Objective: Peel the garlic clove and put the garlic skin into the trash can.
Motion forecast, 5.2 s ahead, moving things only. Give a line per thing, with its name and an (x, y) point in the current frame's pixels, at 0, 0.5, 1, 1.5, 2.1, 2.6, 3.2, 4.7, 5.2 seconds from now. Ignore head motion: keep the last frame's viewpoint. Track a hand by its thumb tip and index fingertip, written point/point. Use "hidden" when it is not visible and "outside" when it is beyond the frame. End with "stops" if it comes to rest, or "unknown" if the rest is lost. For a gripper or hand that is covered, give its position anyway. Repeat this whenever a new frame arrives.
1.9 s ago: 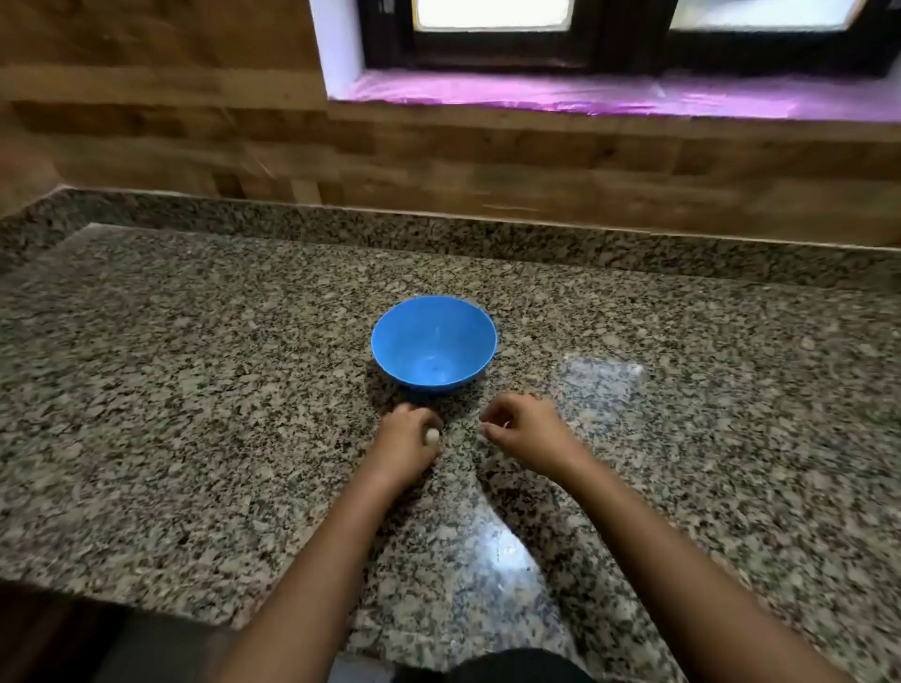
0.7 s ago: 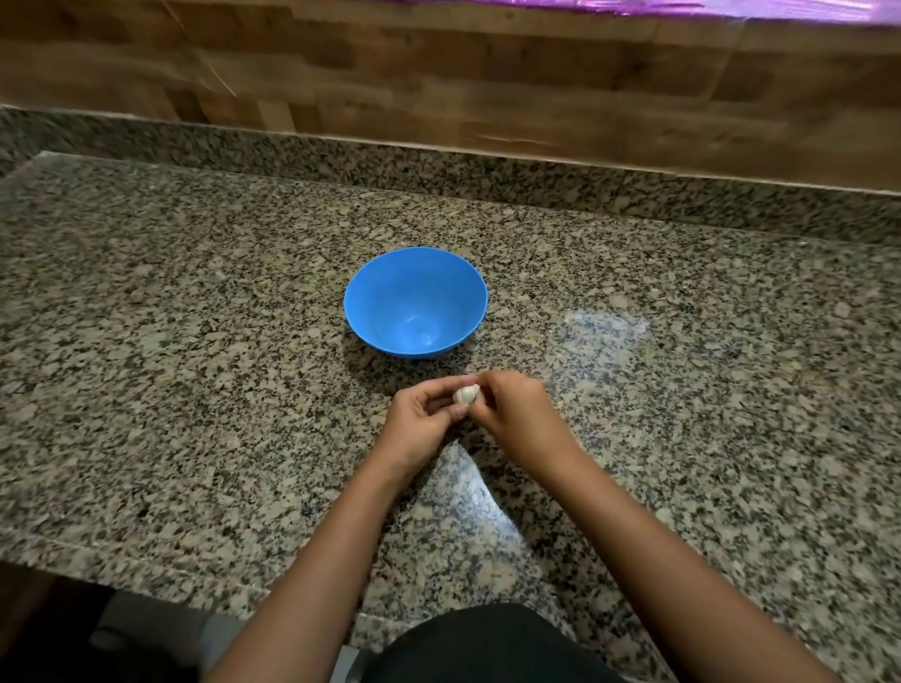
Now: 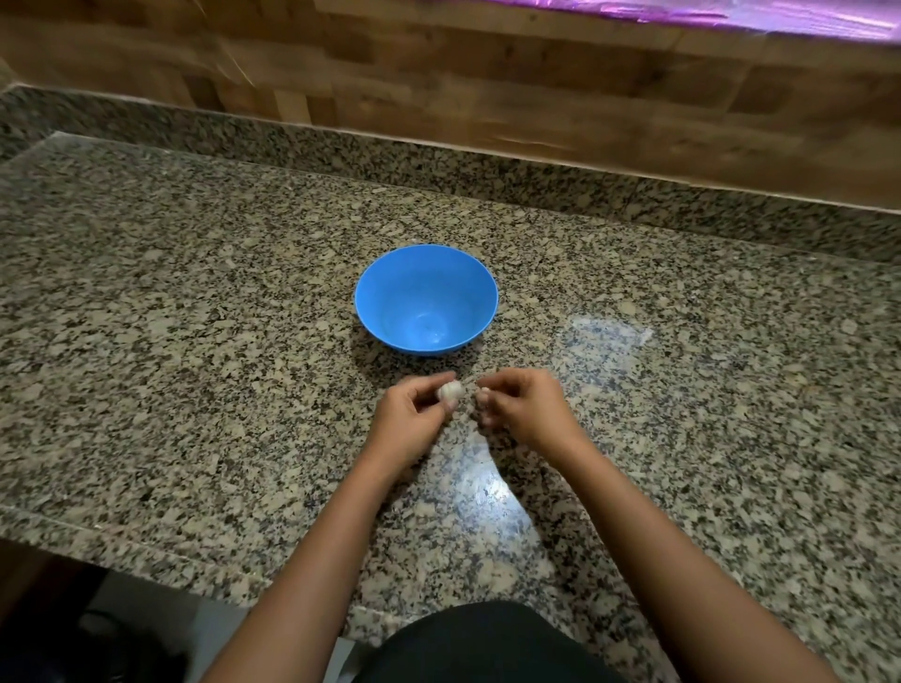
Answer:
white garlic bulb: (450, 391) (424, 391) stops
small garlic clove: (483, 396) (531, 437) (531, 445) (543, 444) (531, 440) (530, 426) (536, 429) (530, 425) (521, 421)
left hand: (460, 397)/(459, 372) (513, 448)/(505, 402) (521, 454)/(511, 408) (540, 442)/(541, 439) (530, 424)/(531, 432) (518, 411)/(523, 426) (531, 429)/(536, 421) (521, 417)/(527, 419) (511, 408)/(519, 416)
right hand: (483, 395)/(477, 385) (528, 439)/(532, 440) (523, 442)/(534, 435) (545, 453)/(532, 442) (535, 445)/(528, 438) (533, 433)/(523, 422) (544, 430)/(530, 421) (530, 425)/(531, 421) (527, 426)/(523, 417)

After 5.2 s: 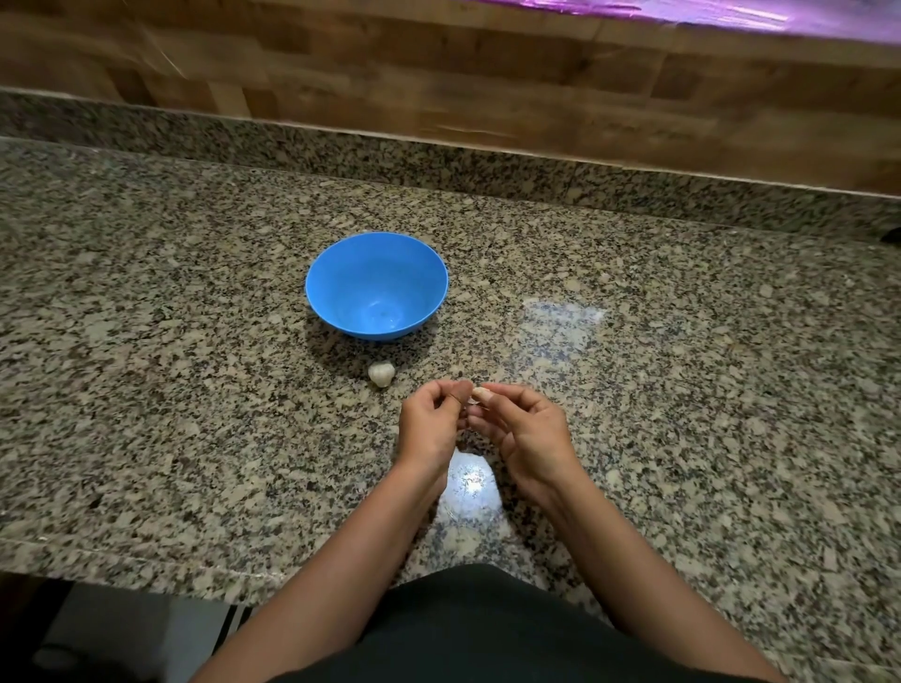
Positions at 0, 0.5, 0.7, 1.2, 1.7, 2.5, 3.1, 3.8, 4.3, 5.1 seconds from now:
small garlic clove: (476, 393) (481, 400) (485, 399) (495, 397) (494, 398) (491, 404) (492, 400) (494, 395) (496, 397) (490, 391)
left hand: (466, 382)/(474, 389) (470, 378)/(476, 392) (464, 379)/(472, 388) (498, 406)/(490, 390) (487, 398)/(487, 398) (491, 400)/(492, 395) (492, 395)/(487, 399) (491, 387)/(487, 393) (490, 389)/(493, 392) (480, 380)/(495, 389)
right hand: (481, 397)/(477, 389) (481, 398)/(477, 389) (481, 404)/(494, 386) (495, 399)/(491, 388) (492, 399)/(486, 389) (491, 405)/(506, 389) (493, 403)/(503, 390) (491, 399)/(484, 392) (495, 402)/(492, 395) (492, 400)/(490, 385)

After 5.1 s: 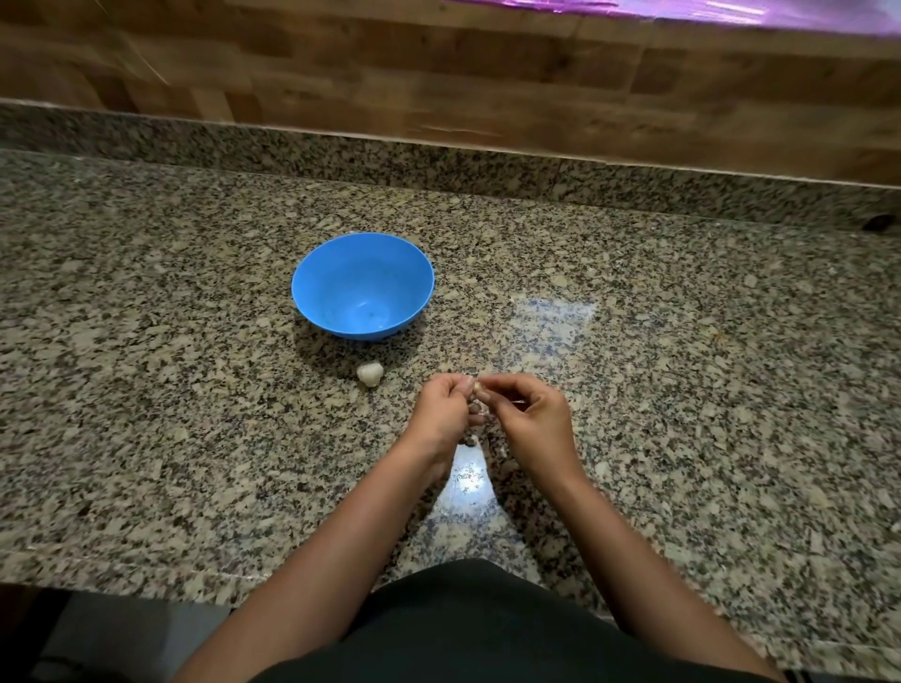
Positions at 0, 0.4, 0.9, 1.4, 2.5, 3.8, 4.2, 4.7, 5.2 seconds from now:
left hand: (467, 377)/(483, 385) (471, 374)/(480, 383) (457, 371)/(463, 377) (482, 389)/(483, 384) (483, 390)/(481, 388) (449, 392)/(459, 378) (433, 405)/(432, 372) (466, 438)/(465, 396) (461, 431)/(470, 412)
right hand: (480, 395)/(477, 381) (479, 389)/(477, 381) (494, 405)/(488, 389) (491, 401)/(489, 388) (488, 397)/(481, 391) (495, 359)/(493, 350) (442, 442)/(464, 380) (476, 449)/(471, 436) (511, 445)/(501, 436)

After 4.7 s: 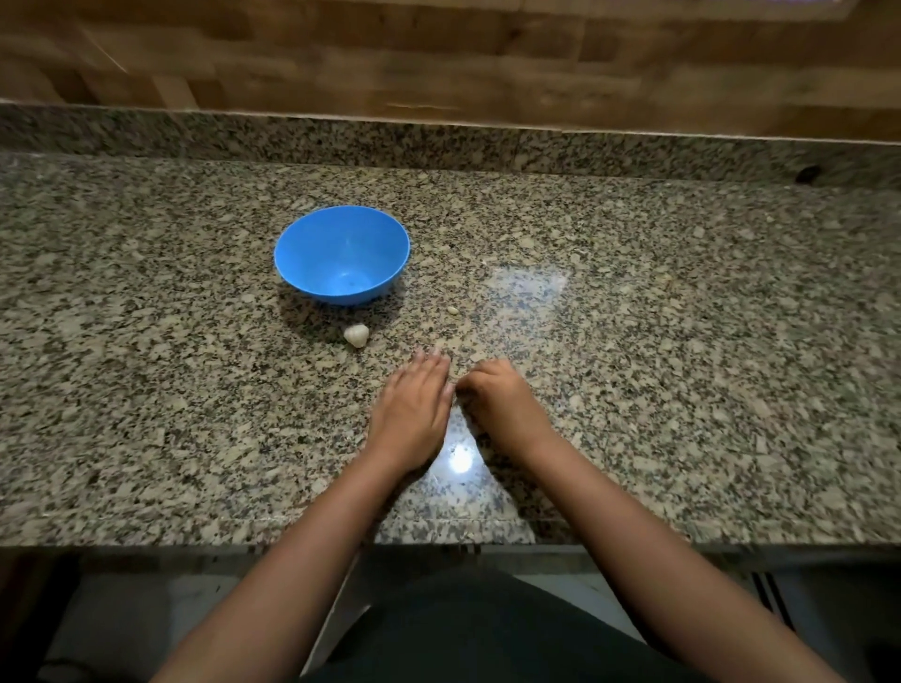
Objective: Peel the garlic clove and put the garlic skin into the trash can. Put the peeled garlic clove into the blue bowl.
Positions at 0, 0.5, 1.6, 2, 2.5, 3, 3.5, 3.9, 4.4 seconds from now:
papery garlic skin scraps: hidden (488, 380) outside outside outside hidden hidden hidden hidden
left hand: (451, 384)/(447, 349) (446, 378)/(452, 362) outside outside outside outside (21, 409)/(10, 412) (358, 322)/(358, 315) (377, 311)/(380, 306)
right hand: (461, 393)/(455, 384) (492, 386)/(483, 378) outside outside outside outside (81, 404)/(73, 393) (420, 315)/(423, 310) (425, 293)/(421, 293)

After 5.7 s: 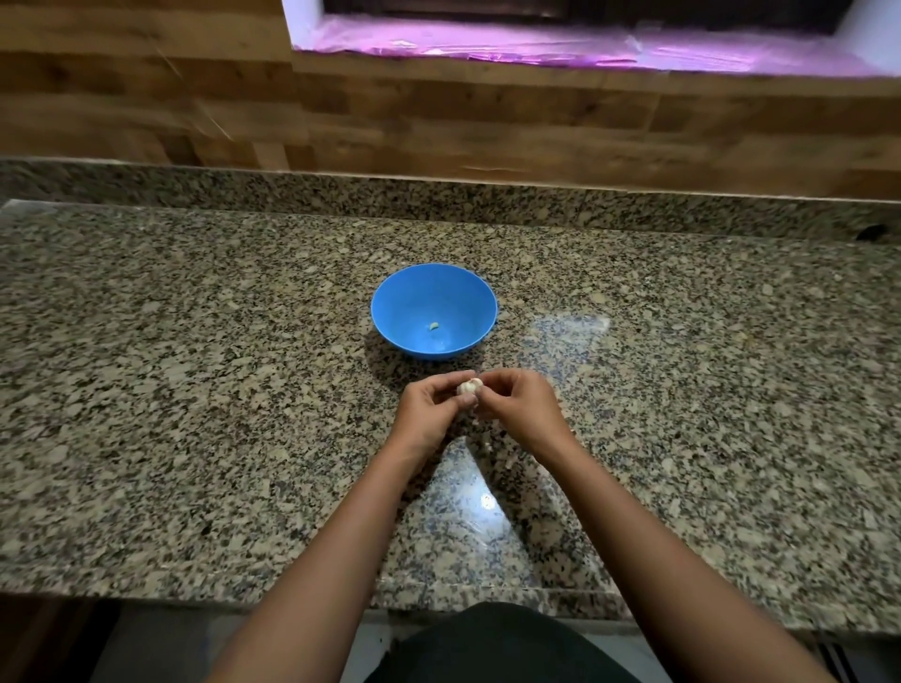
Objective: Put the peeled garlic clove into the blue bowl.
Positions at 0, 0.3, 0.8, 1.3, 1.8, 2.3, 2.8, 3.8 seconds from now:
white garlic bulb: (469, 389) (472, 394) (452, 395) (417, 396) stops
small garlic clove: hidden hidden (491, 390) (494, 438) (494, 432) (484, 424) stops
left hand: (472, 399)/(472, 373) (474, 397)/(479, 375) (456, 395)/(451, 373) (482, 443)/(470, 400) (485, 443)/(477, 412) (479, 425)/(485, 411) (491, 454)/(481, 406) (482, 417)/(478, 417)
right hand: (472, 386)/(467, 383) (470, 391)/(473, 388) (486, 391)/(486, 400) (491, 434)/(495, 438) (491, 427)/(497, 431) (486, 426)/(482, 427) (477, 444)/(482, 421) (490, 425)/(484, 423)

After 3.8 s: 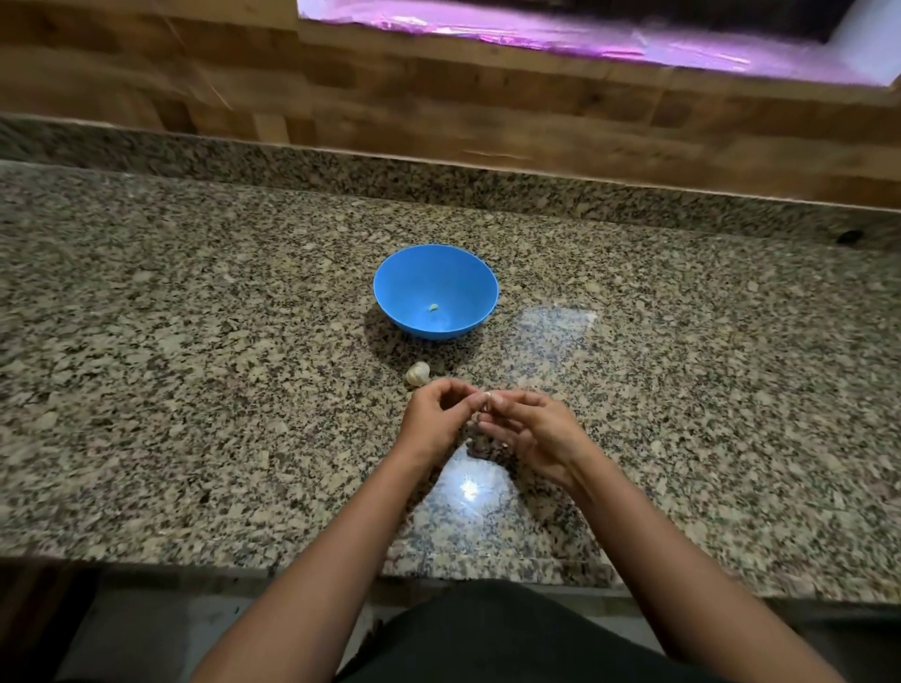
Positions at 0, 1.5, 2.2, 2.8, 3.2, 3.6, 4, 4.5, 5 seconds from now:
small garlic clove: (487, 401) (499, 393) (510, 386) (497, 383) (496, 391) (497, 393) (501, 385) (506, 383) (508, 387)
left hand: (482, 396)/(479, 395) (495, 389)/(497, 391) (505, 388)/(502, 387) (492, 376)/(495, 377) (489, 395)/(498, 393) (491, 392)/(496, 395) (500, 381)/(500, 385) (503, 380)/(509, 386) (493, 373)/(498, 379)
right hand: (490, 402)/(485, 400) (495, 396)/(494, 388) (506, 390)/(503, 382) (504, 386)/(498, 383) (516, 393)/(504, 400) (508, 397)/(500, 391) (503, 388)/(497, 382) (509, 387)/(498, 375) (505, 393)/(506, 388)

